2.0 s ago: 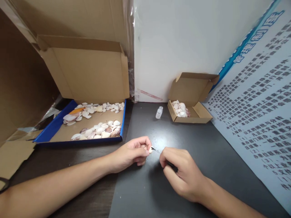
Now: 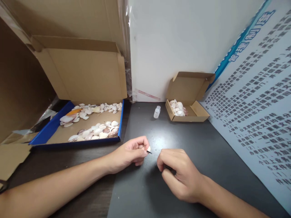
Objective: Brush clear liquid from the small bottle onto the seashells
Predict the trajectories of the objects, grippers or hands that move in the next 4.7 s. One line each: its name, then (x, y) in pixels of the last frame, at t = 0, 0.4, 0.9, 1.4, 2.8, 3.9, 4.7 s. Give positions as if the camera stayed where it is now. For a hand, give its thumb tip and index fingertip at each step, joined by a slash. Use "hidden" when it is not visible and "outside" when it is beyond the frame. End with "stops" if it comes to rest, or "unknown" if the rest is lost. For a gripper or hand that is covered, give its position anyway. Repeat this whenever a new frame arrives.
small white seashell: (149, 149) (148, 150) (149, 151) (150, 150) (146, 141) (143, 140) (145, 143)
black-handled cap brush: (162, 160) (164, 155) (162, 156) (167, 154) (161, 151) (155, 149) (159, 141)
left hand: (153, 152)/(144, 152) (152, 152)/(145, 152) (151, 154)/(145, 152) (153, 151)/(146, 152) (147, 142)/(141, 143) (142, 141)/(140, 141) (145, 142)/(144, 144)
right hand: (167, 169)/(168, 177) (167, 163)/(167, 170) (167, 166)/(166, 173) (170, 162)/(170, 171) (163, 156)/(163, 161) (158, 157)/(157, 161) (154, 152)/(151, 146)

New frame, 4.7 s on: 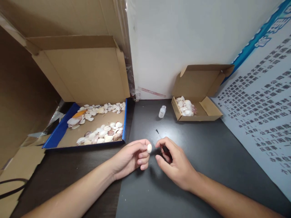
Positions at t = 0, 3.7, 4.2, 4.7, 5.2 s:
small white seashell: (149, 148) (155, 150) (154, 152) (148, 148) (147, 148)
black-handled cap brush: (164, 145) (164, 144) (163, 146) (166, 157) (165, 166)
left hand: (149, 148)/(148, 150) (144, 173)/(141, 181) (154, 149)/(147, 157) (150, 148)/(148, 152) (149, 149)/(147, 152)
right hand: (159, 157)/(156, 151) (154, 156)/(153, 149) (155, 158)/(152, 152) (169, 167)/(166, 173) (169, 180)/(167, 180)

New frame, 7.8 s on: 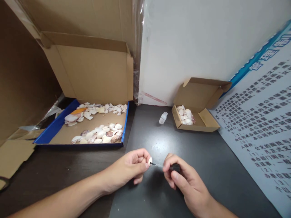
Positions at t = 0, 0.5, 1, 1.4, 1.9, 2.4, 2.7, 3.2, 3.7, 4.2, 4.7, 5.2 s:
black-handled cap brush: (167, 168) (166, 176) (169, 175) (168, 177) (168, 171) (167, 174) (166, 173) (166, 174) (165, 170) (167, 169) (166, 176) (167, 170)
right hand: (171, 171)/(164, 175) (165, 188)/(165, 188) (168, 183)/(167, 185) (167, 185)/(166, 187) (167, 177)/(167, 181) (166, 183)/(165, 184) (164, 181)/(162, 182) (164, 181)/(161, 184) (164, 175)/(161, 181) (167, 179)/(162, 183) (167, 183)/(160, 186) (169, 176)/(163, 182)

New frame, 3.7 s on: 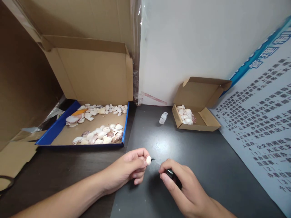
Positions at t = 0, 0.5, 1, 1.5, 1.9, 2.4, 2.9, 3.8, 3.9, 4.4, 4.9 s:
small white seashell: (149, 160) (149, 162) (151, 162) (151, 163) (151, 164) (149, 160) (149, 163) (150, 163) (151, 163) (151, 164) (153, 170)
black-handled cap brush: (166, 170) (167, 169) (166, 176) (168, 170) (167, 173) (168, 171) (168, 172) (168, 177) (168, 178) (169, 173) (169, 178)
left hand: (153, 162)/(147, 164) (153, 162)/(147, 164) (156, 165)/(149, 166) (155, 164)/(148, 167) (156, 165)/(148, 166) (152, 162)/(147, 163) (155, 164)/(148, 165) (156, 164)/(149, 165) (156, 164)/(150, 165) (156, 165)/(149, 167) (157, 174)/(150, 176)
right hand: (164, 176)/(162, 181) (167, 179)/(163, 183) (167, 183)/(161, 186) (169, 176)/(164, 182) (168, 179)/(163, 183) (169, 179)/(165, 185) (169, 180)/(165, 186) (168, 187)/(164, 192) (168, 187)/(164, 192) (170, 180)/(166, 185) (171, 185)/(168, 190)

